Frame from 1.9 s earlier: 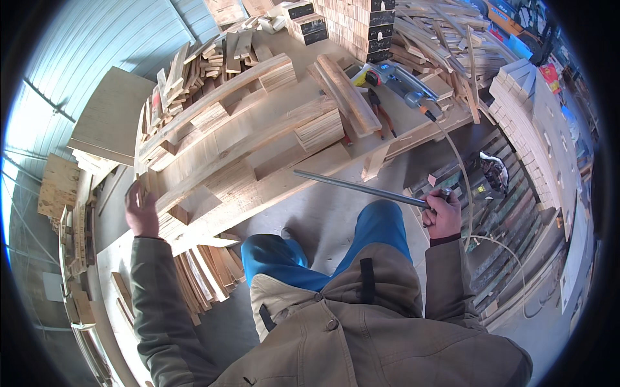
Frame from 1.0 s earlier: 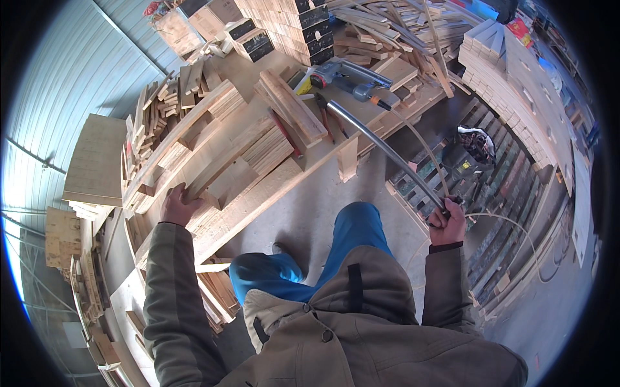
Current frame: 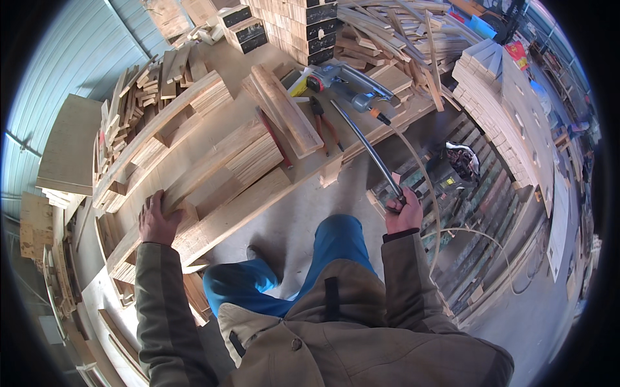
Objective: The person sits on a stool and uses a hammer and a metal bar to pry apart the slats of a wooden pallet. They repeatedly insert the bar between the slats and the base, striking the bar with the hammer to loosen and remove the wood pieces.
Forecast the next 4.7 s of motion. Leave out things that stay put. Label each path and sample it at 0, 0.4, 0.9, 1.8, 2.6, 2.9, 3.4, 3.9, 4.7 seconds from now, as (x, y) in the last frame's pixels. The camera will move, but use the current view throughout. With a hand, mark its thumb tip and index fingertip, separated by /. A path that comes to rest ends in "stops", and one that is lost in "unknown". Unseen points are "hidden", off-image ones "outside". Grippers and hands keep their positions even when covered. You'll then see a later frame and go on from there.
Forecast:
long metal bar: (371, 150) (356, 129) (318, 90) (308, 83) stops
orange-handled pliers: (321, 121) (321, 121) (321, 121) (328, 120) (328, 131) (354, 141) (408, 163) (394, 224) (381, 224)
wooden pallet runner with three blocks: (177, 198) (177, 201) (179, 200) (179, 204) (178, 203) (176, 202) (180, 214) (182, 226) (186, 223)
left hand: (180, 213)/(162, 191) (180, 213)/(162, 191) (182, 215)/(163, 193) (185, 214)/(164, 193) (185, 214)/(165, 193) (183, 217)/(163, 195) (190, 225)/(167, 206) (188, 229)/(175, 211) (188, 233)/(175, 213)
right hand: (406, 189)/(407, 188) (401, 173)/(403, 174) (354, 106)/(358, 107) (336, 137)/(341, 128) (344, 137)/(349, 136) (371, 154)/(375, 151) (419, 188)/(415, 180) (386, 219)/(381, 216) (373, 231)/(366, 217)

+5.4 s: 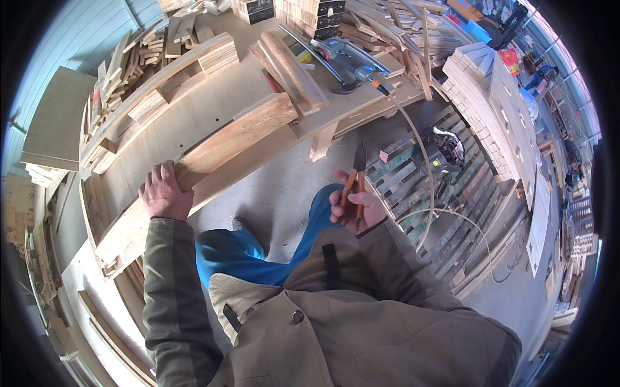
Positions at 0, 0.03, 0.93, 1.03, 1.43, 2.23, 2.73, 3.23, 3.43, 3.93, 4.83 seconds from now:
orange-handled pliers: (356, 180) (349, 183) (302, 149) (302, 150) (300, 147) (304, 141) (298, 147) (301, 154) (310, 155) (326, 171) (351, 161)
wooden pallet runner with three blocks: (186, 172) (186, 172) (184, 183) (184, 183) (184, 184) (181, 186) (183, 184) stops
left hand: (182, 187)/(171, 163) (182, 187)/(171, 163) (188, 191)/(180, 170) stops
right hand: (358, 196)/(339, 174) (348, 199)/(330, 178) (284, 178)/(290, 163) (283, 178)/(289, 165) (278, 174)/(289, 162) (279, 165)/(281, 159) (269, 168)/(284, 158) (278, 182)/(289, 167) (297, 190)/(300, 172) (316, 199)/(315, 184) (350, 182)/(352, 158)

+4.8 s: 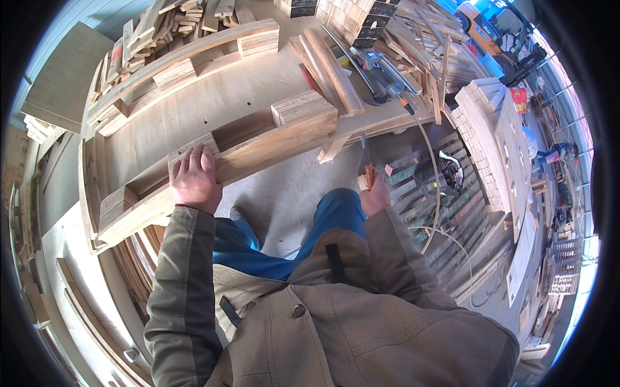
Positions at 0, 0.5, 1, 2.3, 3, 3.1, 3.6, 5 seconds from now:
orange-handled pliers: (369, 169) (321, 146) (312, 140) (303, 152) (290, 156) (286, 155) (284, 154) (314, 186)
right hand: (365, 189)/(370, 167) (338, 171)/(346, 140) (327, 160)/(336, 130) (289, 176)/(306, 155) (262, 173)/(281, 170) (256, 170)/(275, 167) (253, 172)/(267, 164) (306, 216)/(304, 200)

